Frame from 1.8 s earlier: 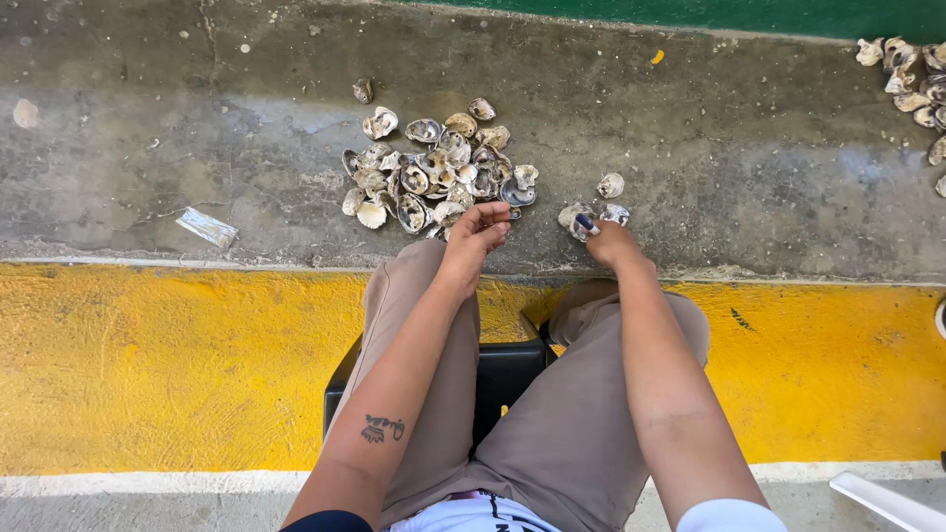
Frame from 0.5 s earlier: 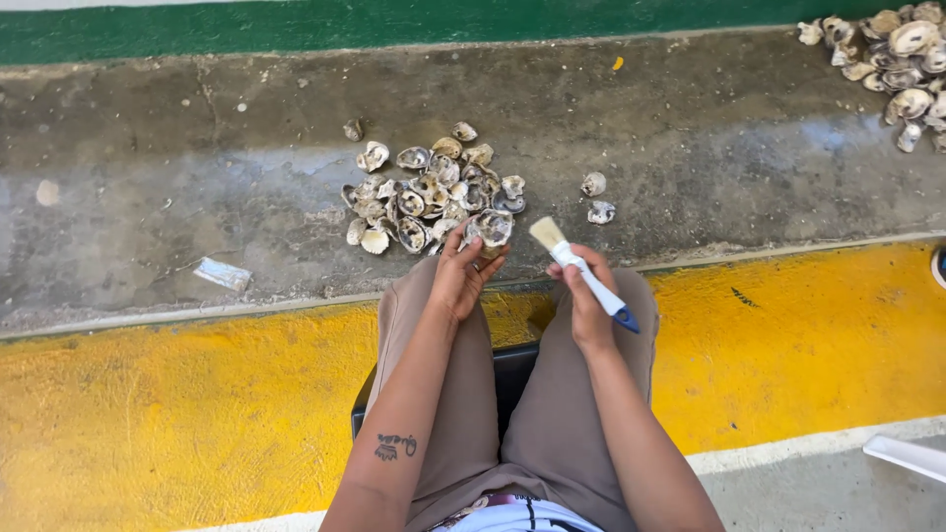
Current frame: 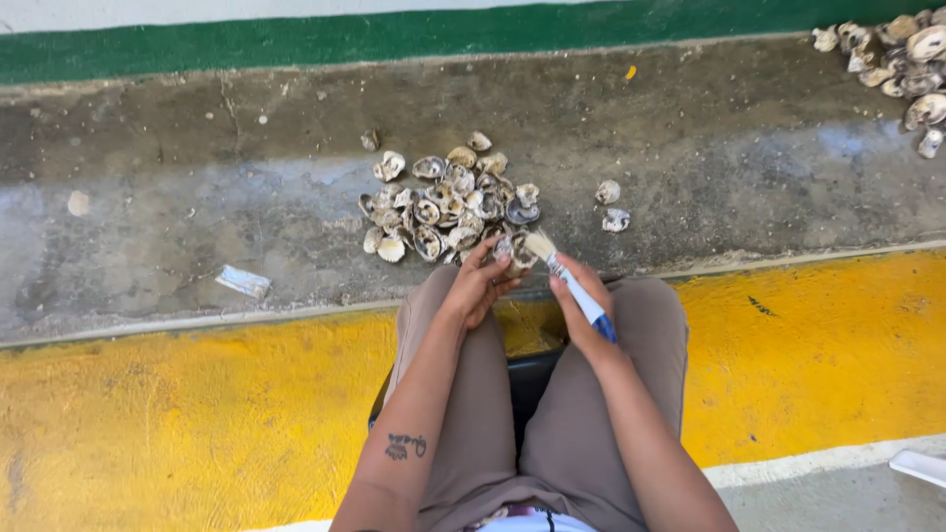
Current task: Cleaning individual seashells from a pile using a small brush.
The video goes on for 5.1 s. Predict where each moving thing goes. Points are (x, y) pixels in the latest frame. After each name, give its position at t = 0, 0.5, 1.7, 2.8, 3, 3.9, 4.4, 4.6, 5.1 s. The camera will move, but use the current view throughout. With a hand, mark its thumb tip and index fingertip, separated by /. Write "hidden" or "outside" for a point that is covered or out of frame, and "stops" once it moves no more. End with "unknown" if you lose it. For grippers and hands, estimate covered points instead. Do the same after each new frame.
small white brush with blue handle tip: (572, 287) (570, 277) (566, 274) (546, 287) (557, 275) (560, 283) stops
rough gray-white oyster shell: (516, 250) (509, 245) (498, 242) (497, 246) (500, 249) (498, 248) (496, 249) (496, 255) (497, 273)
left hand: (507, 257)/(509, 237) (501, 254)/(499, 232) (501, 259)/(484, 225) (495, 259)/(488, 230) (491, 256)/(492, 233) (489, 255)/(492, 238) (484, 253)/(489, 239) (478, 249)/(489, 247) (477, 250)/(497, 258)
right hand: (554, 280)/(559, 258) (549, 273)/(549, 250) (544, 261)/(549, 242) (525, 280)/(522, 261) (539, 265)/(542, 243) (537, 269)/(535, 257) stops

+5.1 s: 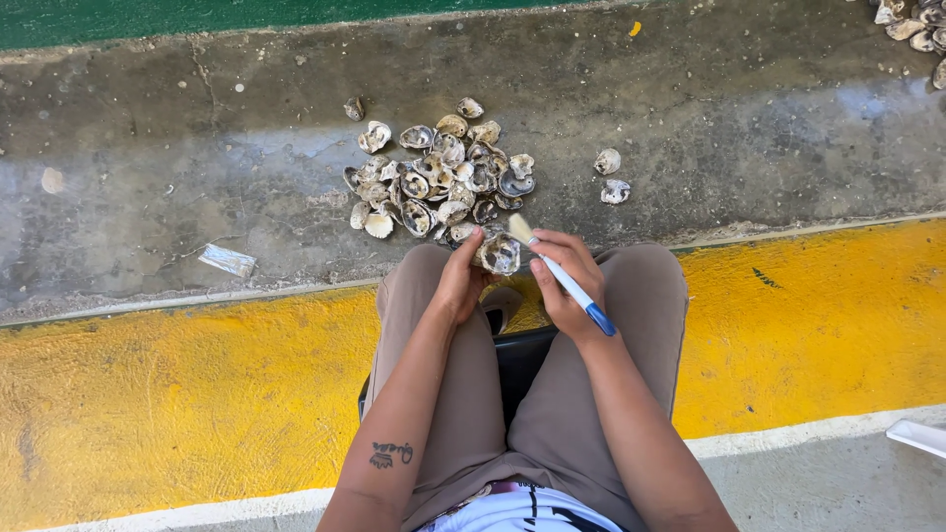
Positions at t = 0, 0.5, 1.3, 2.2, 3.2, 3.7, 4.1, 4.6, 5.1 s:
small white brush with blue handle tip: (562, 275) (557, 275) (545, 291) (570, 269) (560, 273) (559, 276) (572, 274) stops
left hand: (476, 230)/(498, 239) (474, 227)/(496, 237) (476, 227)/(495, 238) (485, 227)/(500, 234) (517, 268)/(513, 235) stops
right hand: (535, 260)/(534, 246) (532, 260)/(532, 245) (512, 297)/(507, 279) (548, 255)/(557, 230) (534, 267)/(541, 242) (532, 271)/(538, 242) (545, 264)/(557, 235) (549, 253)/(561, 228) (550, 253)/(561, 229)

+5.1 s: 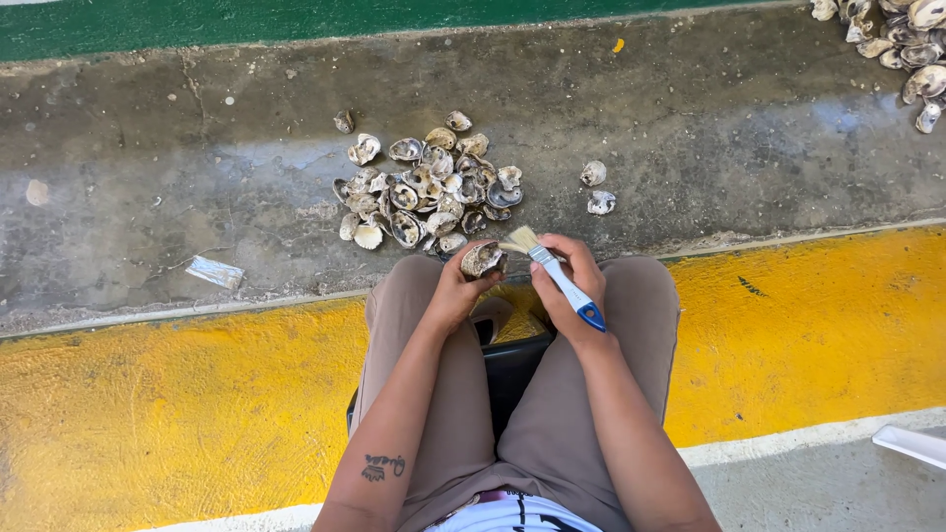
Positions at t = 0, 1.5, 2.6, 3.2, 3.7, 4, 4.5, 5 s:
small white brush with blue handle tip: (557, 278) (572, 266) (530, 293) (520, 294) (533, 289) (539, 287) (541, 282) (530, 288)
rough gray-white oyster shell: (482, 259) (491, 256) (480, 261) (470, 263) (474, 256) (480, 252) (481, 251) (471, 242)
left hand: (500, 278)/(498, 246) (505, 274)/(492, 257) (455, 236)/(496, 247) (441, 230)/(484, 251) (444, 232)/(479, 242) (457, 234)/(484, 238) (458, 235)/(485, 238) (436, 230)/(470, 216)
right hand: (536, 264)/(546, 241) (549, 251)/(557, 236) (503, 291)/(506, 262) (496, 295)/(501, 271) (509, 282)/(518, 262) (517, 276)/(523, 258) (519, 272)/(526, 255) (508, 282)/(513, 264)

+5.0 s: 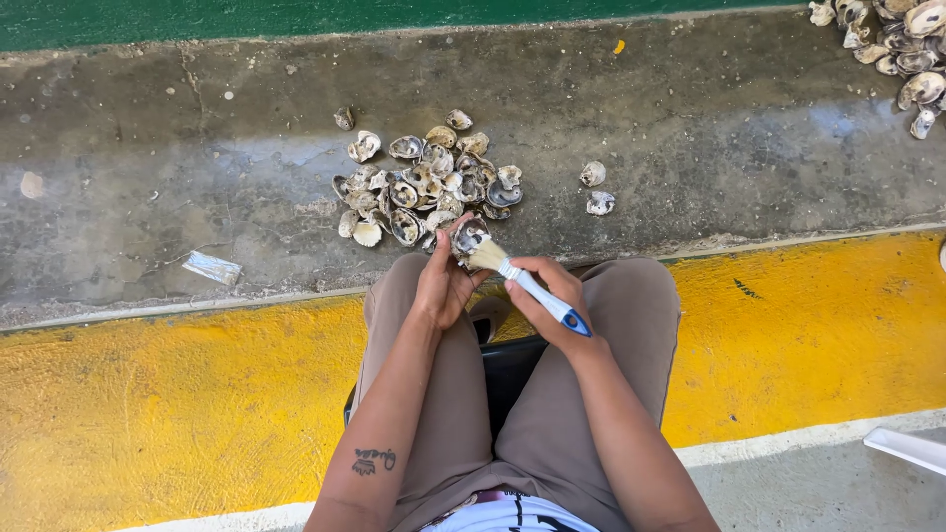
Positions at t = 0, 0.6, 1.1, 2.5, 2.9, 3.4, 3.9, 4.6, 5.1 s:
small white brush with blue handle tip: (531, 288) (535, 283) (547, 289) (564, 293) (566, 280) (575, 286) (575, 271) (534, 280) (526, 294)
rough gray-white oyster shell: (471, 241) (470, 239) (474, 247) (482, 259) (486, 265) (481, 265) (485, 267) (474, 234) (476, 233)
left hand: (437, 229)/(470, 215) (447, 233)/(471, 226) (450, 234)/(477, 230) (462, 240)/(481, 239) (467, 240)/(488, 243) (464, 241)/(484, 242) (467, 241)/(488, 245) (455, 235)/(466, 232) (455, 236)/(462, 230)
right hand: (509, 282)/(514, 264) (513, 279)/(517, 263) (521, 288)/(524, 274) (535, 295)/(537, 280) (534, 277)/(537, 268) (547, 284)/(547, 273) (545, 266)/(548, 257) (517, 277)/(518, 260) (505, 291)/(504, 270)

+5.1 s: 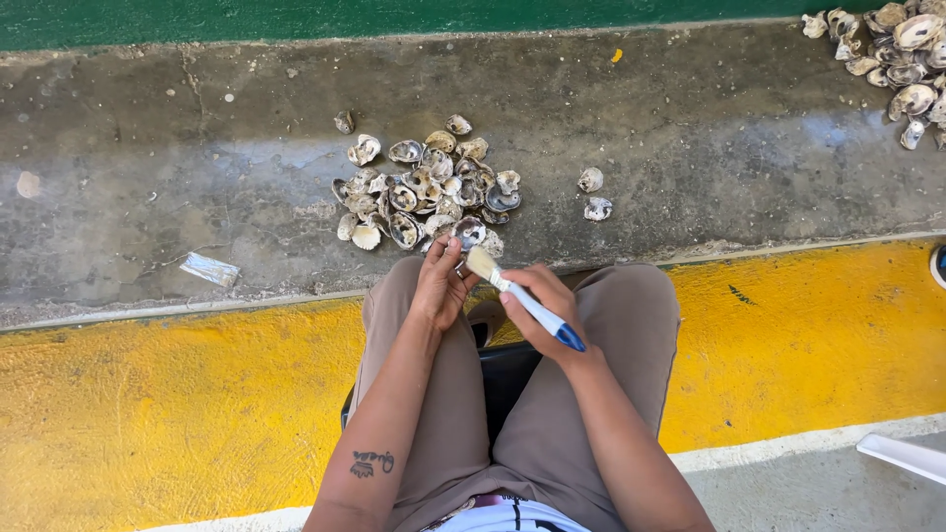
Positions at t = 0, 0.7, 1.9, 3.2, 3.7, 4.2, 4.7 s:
small white brush with blue handle tip: (525, 299) (556, 286) (559, 277) (561, 277) (550, 280) (565, 272) (554, 284)
rough gray-white oyster shell: (475, 238) (474, 242) (475, 243) (469, 256) stops
left hand: (454, 240)/(460, 234) (458, 242)/(459, 238) (466, 248)/(461, 235) (451, 236)/(485, 233) (458, 244)/(484, 255) (465, 246)/(489, 244) (468, 244)/(480, 257)
right hand: (503, 295)/(503, 275) (538, 277)/(541, 263) (543, 266)/(545, 255) (540, 273)/(545, 251) (532, 281)/(529, 263) (542, 266)/(544, 250) (539, 279)/(534, 268)

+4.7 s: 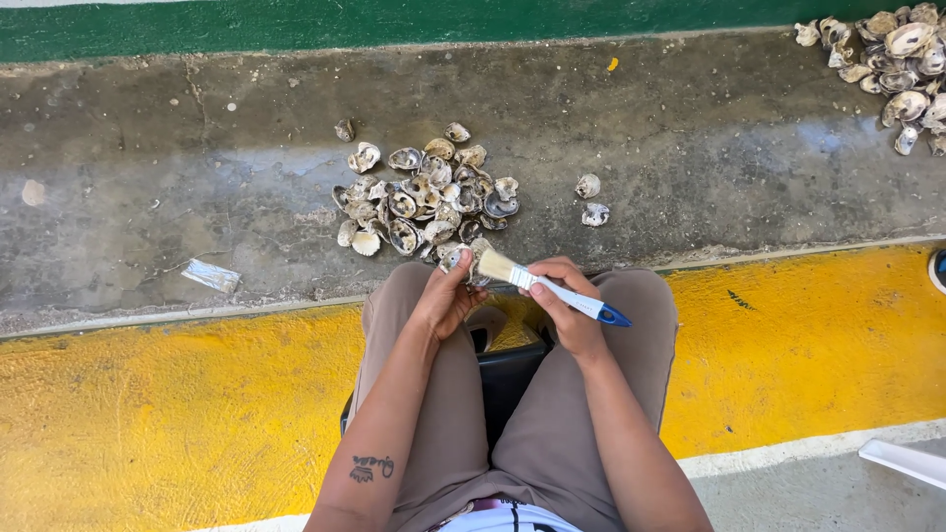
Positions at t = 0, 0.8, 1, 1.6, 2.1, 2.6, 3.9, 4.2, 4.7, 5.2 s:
small white brush with blue handle tip: (551, 290) (549, 280) (550, 293) (558, 286) (561, 293) (559, 287) (574, 275) (584, 263) (563, 283) (579, 268)
rough gray-white oyster shell: (466, 262) (467, 261) (468, 256) (474, 267) (470, 261) (475, 268) stops
left hand: (467, 251)/(478, 263) (464, 250)/(476, 256) (461, 248)/(473, 238) (476, 256)/(479, 250) (465, 251)/(469, 243) (478, 258)/(482, 249) (484, 264)/(489, 254) (477, 265)/(476, 246) (496, 295)/(482, 256) (507, 304)/(487, 258)
right hand: (536, 285)/(531, 274) (533, 277)/(530, 265) (530, 288)/(527, 281) (539, 282)/(535, 273) (541, 284)/(542, 278) (539, 282)/(534, 275) (554, 268)/(559, 252) (562, 264)/(575, 239) (544, 279)/(541, 272) (559, 258)/(561, 252)

